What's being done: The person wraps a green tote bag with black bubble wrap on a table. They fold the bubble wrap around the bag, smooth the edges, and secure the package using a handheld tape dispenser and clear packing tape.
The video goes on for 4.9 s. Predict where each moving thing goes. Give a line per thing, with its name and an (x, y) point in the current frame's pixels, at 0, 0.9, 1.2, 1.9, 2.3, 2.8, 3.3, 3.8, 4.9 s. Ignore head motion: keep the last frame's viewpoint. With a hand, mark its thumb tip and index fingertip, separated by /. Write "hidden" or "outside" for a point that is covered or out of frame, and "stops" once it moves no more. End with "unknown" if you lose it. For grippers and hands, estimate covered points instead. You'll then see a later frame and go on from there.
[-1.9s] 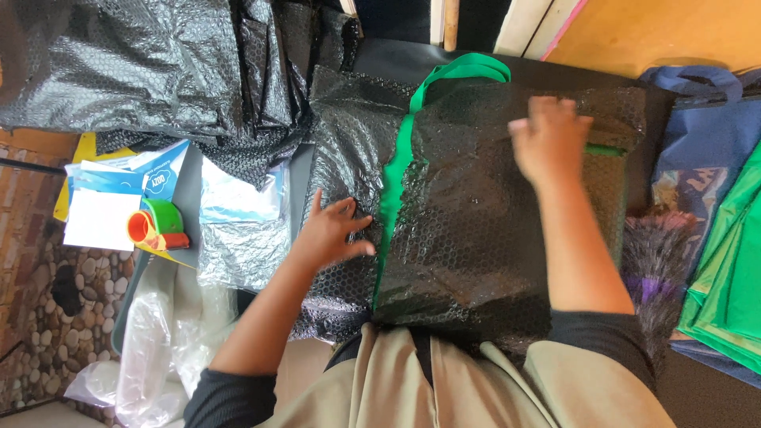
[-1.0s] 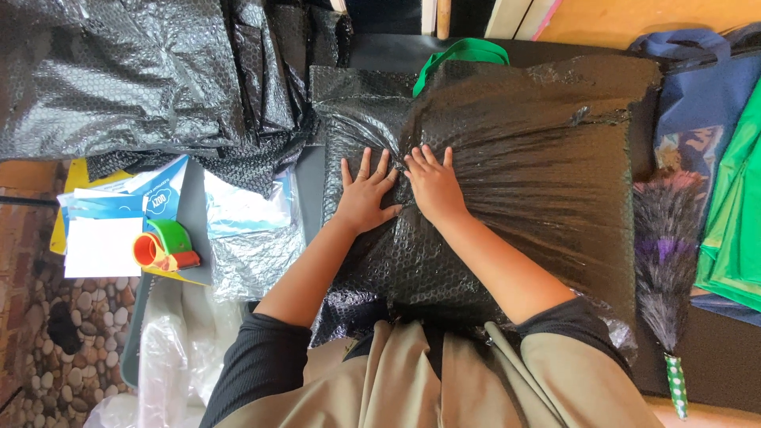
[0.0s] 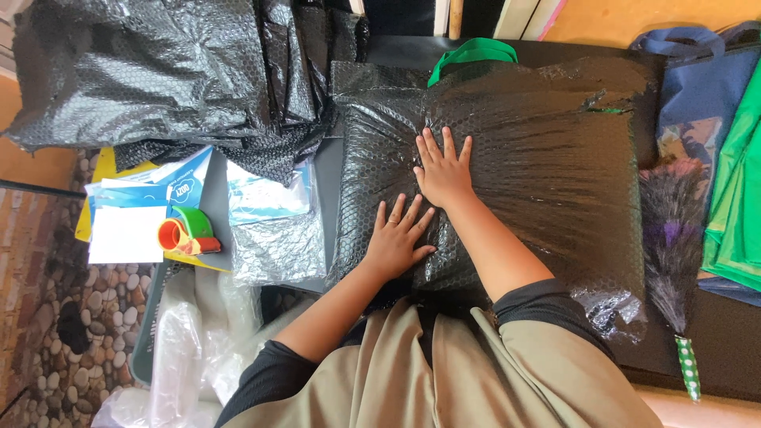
black bubble wrap sheet: (493, 184) (491, 197) (494, 202) (489, 189) stops
orange and green tape dispenser: (185, 233) (185, 233) (185, 233) (185, 233) (187, 235) (176, 237) (331, 285) (394, 310) (395, 296)
left hand: (434, 251)/(432, 209) (425, 260)/(425, 222) (425, 263)/(424, 226) (222, 248)/(199, 235) (183, 252)/(171, 233) (169, 258)/(171, 247) (315, 323)/(309, 291) (387, 367)/(377, 285) (383, 327)/(377, 322)
right hand: (416, 169)/(419, 137) (416, 170)/(420, 137) (399, 186)/(402, 159) (425, 214)/(421, 190) (460, 267)/(452, 250) (435, 271)/(428, 253) (330, 334)/(337, 254) (423, 295)/(412, 254) (425, 279)/(430, 286)

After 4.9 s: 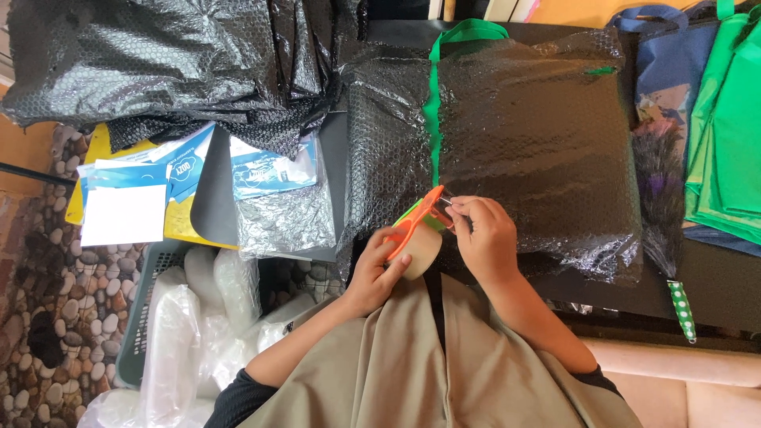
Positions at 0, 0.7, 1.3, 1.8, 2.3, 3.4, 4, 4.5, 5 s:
orange and green tape dispenser: (420, 232) (410, 239) (405, 244) (405, 256) (375, 257) (316, 257) (221, 197) (243, 214) (243, 214)
strip of clear tape: hidden hidden (462, 236) (464, 227) (400, 243) hidden (425, 184) (488, 125) (459, 131)
left hand: (412, 258)/(404, 257) (398, 263)/(380, 270) (399, 277)/(374, 275) (387, 288)/(374, 285) (361, 277)/(348, 283) (292, 299)/(289, 289) (250, 218)/(228, 228) (379, 167)/(372, 131) (422, 170)/(419, 135)
right hand: (451, 207)/(457, 213) (446, 216)/(454, 219) (483, 223)/(489, 227) (482, 212)/(495, 211) (407, 240)/(428, 246) (335, 219)/(347, 226) (425, 183)/(438, 176) (498, 121)/(498, 124) (465, 127)/(468, 130)

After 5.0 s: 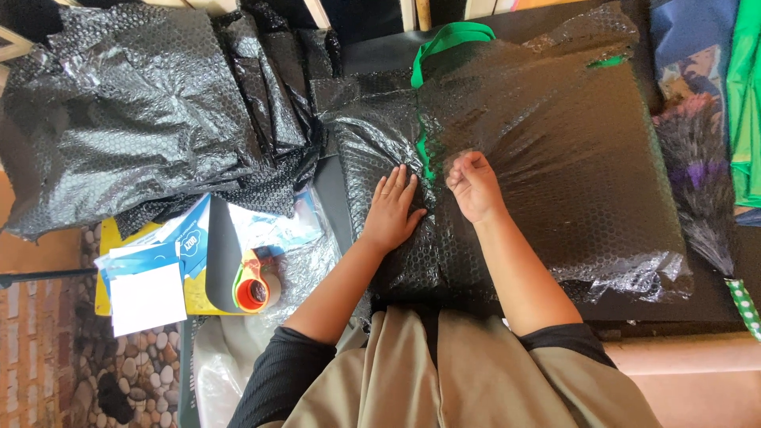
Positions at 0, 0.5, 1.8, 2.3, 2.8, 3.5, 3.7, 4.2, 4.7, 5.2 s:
black bubble wrap sheet: (505, 166) (506, 166) (498, 179) stops
strip of clear tape: (458, 164) (443, 187) (422, 189) (407, 198) (408, 211) (410, 218) (412, 217) (413, 213) (410, 219) (400, 205)
left hand: (425, 212)/(414, 177) (434, 166)/(419, 174) (427, 179)/(407, 176) (427, 177)/(417, 178) (425, 182)/(415, 173) (424, 187)/(415, 181) (424, 182)/(413, 182) (414, 176)/(407, 182) (412, 175)/(406, 180) (407, 173)/(402, 178)
right hand: (463, 159)/(467, 161) (452, 165)/(457, 165) (451, 162)/(458, 163) (437, 166)/(447, 166) (424, 179)/(438, 176) (431, 181)/(440, 177) (432, 179)/(440, 178) (430, 178)/(446, 178) (425, 198)/(428, 180) (421, 207)/(418, 176)

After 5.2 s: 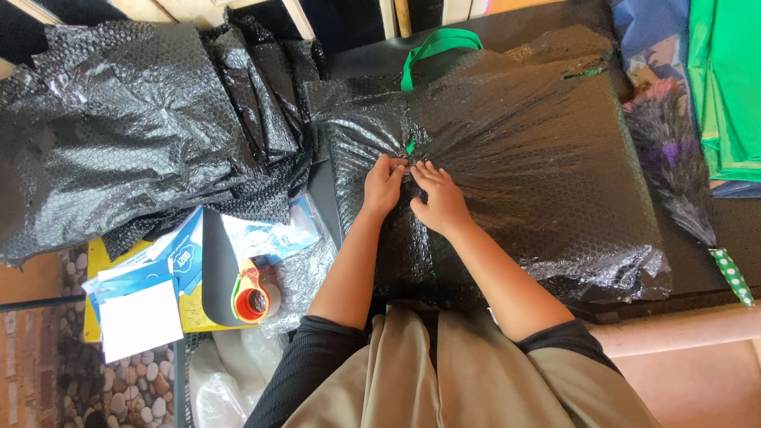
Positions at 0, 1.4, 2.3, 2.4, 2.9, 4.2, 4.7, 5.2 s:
black bubble wrap sheet: (493, 169) (487, 176) (478, 184) (479, 183) (462, 156) (470, 152) stops
green tote bag: (410, 147) (410, 147) (411, 150) (411, 147) (396, 117) stops
orange and green tape dispenser: (254, 295) (254, 295) (254, 295) (254, 295) (254, 295) (338, 306) (437, 312) (449, 278)
strip of clear tape: (409, 169) (410, 168) (396, 155) stops
left hand: (401, 168)/(396, 173) (403, 182)/(406, 171) (379, 279)/(339, 245) (381, 277)/(339, 243) (363, 245)/(323, 216) (349, 352)/(318, 294) (459, 358)/(411, 280) (471, 310)/(435, 293)
right hand: (417, 199)/(411, 170) (407, 216)/(413, 172) (654, 213)/(655, 215) (652, 210)/(646, 215) (625, 188)/(622, 192) (437, 273)/(437, 246) (447, 288)/(445, 265) (473, 253)/(477, 254)

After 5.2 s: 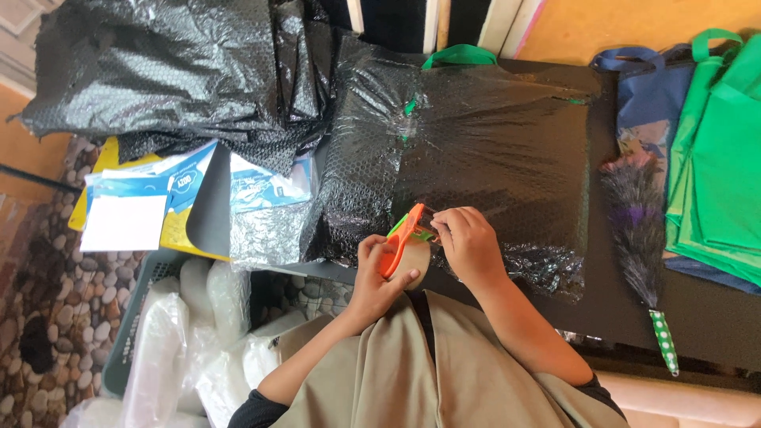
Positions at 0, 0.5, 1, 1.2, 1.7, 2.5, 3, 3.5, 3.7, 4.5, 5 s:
orange and green tape dispenser: (408, 244) (358, 265) (310, 289) (295, 283) (290, 280) (321, 316) (252, 350) (59, 372) (67, 363) (92, 327) (115, 331)
clear plastic bag with blue label: (274, 208) (274, 208) (274, 208) (274, 208) (274, 208) (274, 208) (274, 208) (269, 206) (271, 194) (226, 183) (226, 183)
strip of clear tape: hidden hidden hidden (321, 256) (339, 236) (362, 268) (313, 307) (242, 253) (242, 218) (170, 252) (198, 260)
left hand: (418, 273)/(393, 253) (368, 281)/(358, 296) (315, 313)/(299, 320) (297, 306)/(289, 307) (284, 303)/(277, 304) (321, 338)/(298, 356) (269, 365)/(256, 395) (71, 398)/outside (74, 387)/(74, 422) (101, 348)/(93, 380) (121, 353)/(115, 381)
right hand: (434, 223)/(437, 226) (378, 249)/(385, 248) (337, 259)/(342, 257) (329, 246)/(336, 242) (348, 217)/(359, 215) (354, 259)/(357, 257) (295, 303)/(300, 302) (240, 237)/(244, 236) (239, 203)/(247, 203) (170, 243)/(171, 236) (201, 249)/(200, 247)

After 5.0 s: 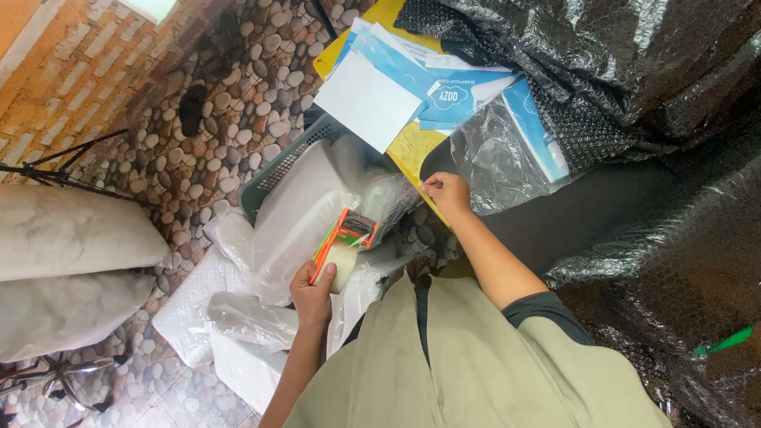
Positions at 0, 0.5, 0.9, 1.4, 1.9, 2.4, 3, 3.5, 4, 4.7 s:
orange and green tape dispenser: (344, 247) (363, 248) (376, 241) (377, 255) (394, 259) (405, 259) (408, 264) (406, 266) (410, 266) (414, 274)
strip of clear tape: hidden hidden hidden hidden hidden (434, 253) (447, 224) (444, 225) (437, 278) (444, 243)
left hand: (332, 264)/(318, 288) (353, 262)/(339, 283) (374, 258)/(357, 276) (387, 274)/(360, 288) (395, 293)/(376, 290) (395, 280)/(385, 285) (390, 293)/(383, 297) (398, 294)/(393, 299) (400, 301)/(391, 303) (402, 308)/(393, 306)
right hand: (425, 187)/(425, 185) (419, 185)/(431, 181) (405, 227)/(408, 217) (409, 246)/(414, 246) (413, 251)/(422, 248) (450, 242)/(459, 242) (456, 207)/(467, 208) (456, 209)/(469, 209) (434, 281)/(448, 288) (440, 231)/(450, 231)

